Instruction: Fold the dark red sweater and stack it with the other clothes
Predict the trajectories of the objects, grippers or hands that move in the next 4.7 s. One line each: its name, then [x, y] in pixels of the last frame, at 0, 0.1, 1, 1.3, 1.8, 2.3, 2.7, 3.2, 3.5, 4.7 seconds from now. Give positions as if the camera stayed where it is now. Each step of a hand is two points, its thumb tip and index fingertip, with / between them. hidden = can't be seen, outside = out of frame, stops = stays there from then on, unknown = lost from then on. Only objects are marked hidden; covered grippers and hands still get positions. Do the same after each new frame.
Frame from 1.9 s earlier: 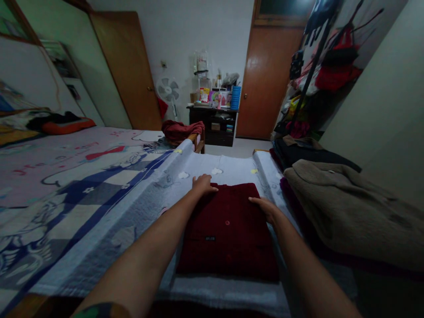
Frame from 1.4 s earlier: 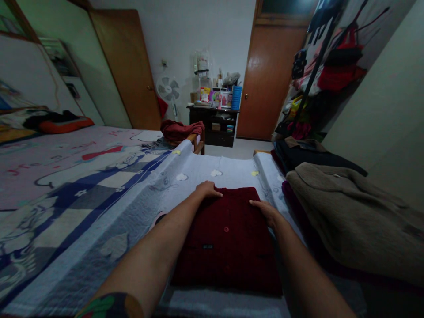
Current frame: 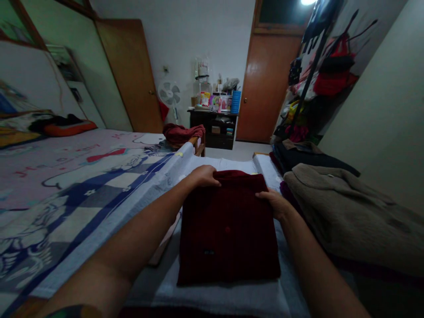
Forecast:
dark red sweater: [229, 226] [228, 214] [226, 202] [225, 212] stops
left hand: [220, 185]/[215, 181] [219, 177]/[214, 171] [217, 224]/[221, 215] [216, 253]/[222, 245] [210, 223]/[209, 214] [199, 215]/[197, 203] [204, 215]/[208, 209] [221, 232]/[216, 213] [218, 218]/[218, 210] [226, 200]/[220, 189]
right hand: [256, 197]/[251, 187] [256, 189]/[252, 180] [256, 221]/[254, 209] [267, 246]/[253, 227] [232, 223]/[230, 211] [231, 228]/[230, 214] [232, 212]/[225, 207] [221, 222]/[219, 208] [223, 216]/[220, 204] [229, 197]/[233, 188]

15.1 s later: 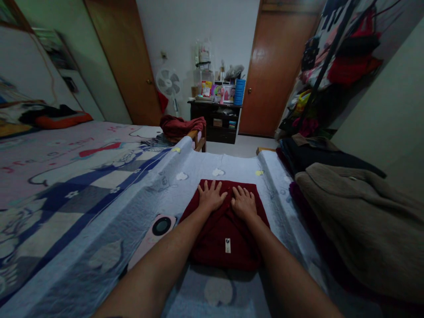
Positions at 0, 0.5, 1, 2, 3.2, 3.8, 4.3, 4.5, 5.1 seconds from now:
right hand: [233, 198]/[234, 188] [232, 189]/[233, 188] [232, 190]/[233, 184] [232, 193]/[231, 185] [235, 197]/[236, 187] stops

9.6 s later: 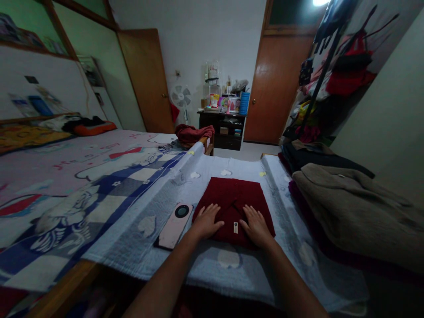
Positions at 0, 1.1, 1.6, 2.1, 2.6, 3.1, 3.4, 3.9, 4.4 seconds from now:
left hand: [222, 222]/[221, 208] [206, 210]/[204, 200] [206, 212]/[200, 205] [209, 223]/[206, 217] [219, 227]/[216, 223] [230, 222]/[228, 218] [234, 226]/[232, 224] [234, 230]/[234, 227] [237, 227]/[237, 223]
right hand: [241, 220]/[243, 208] [268, 207]/[270, 202] [260, 207]/[262, 203] unknown

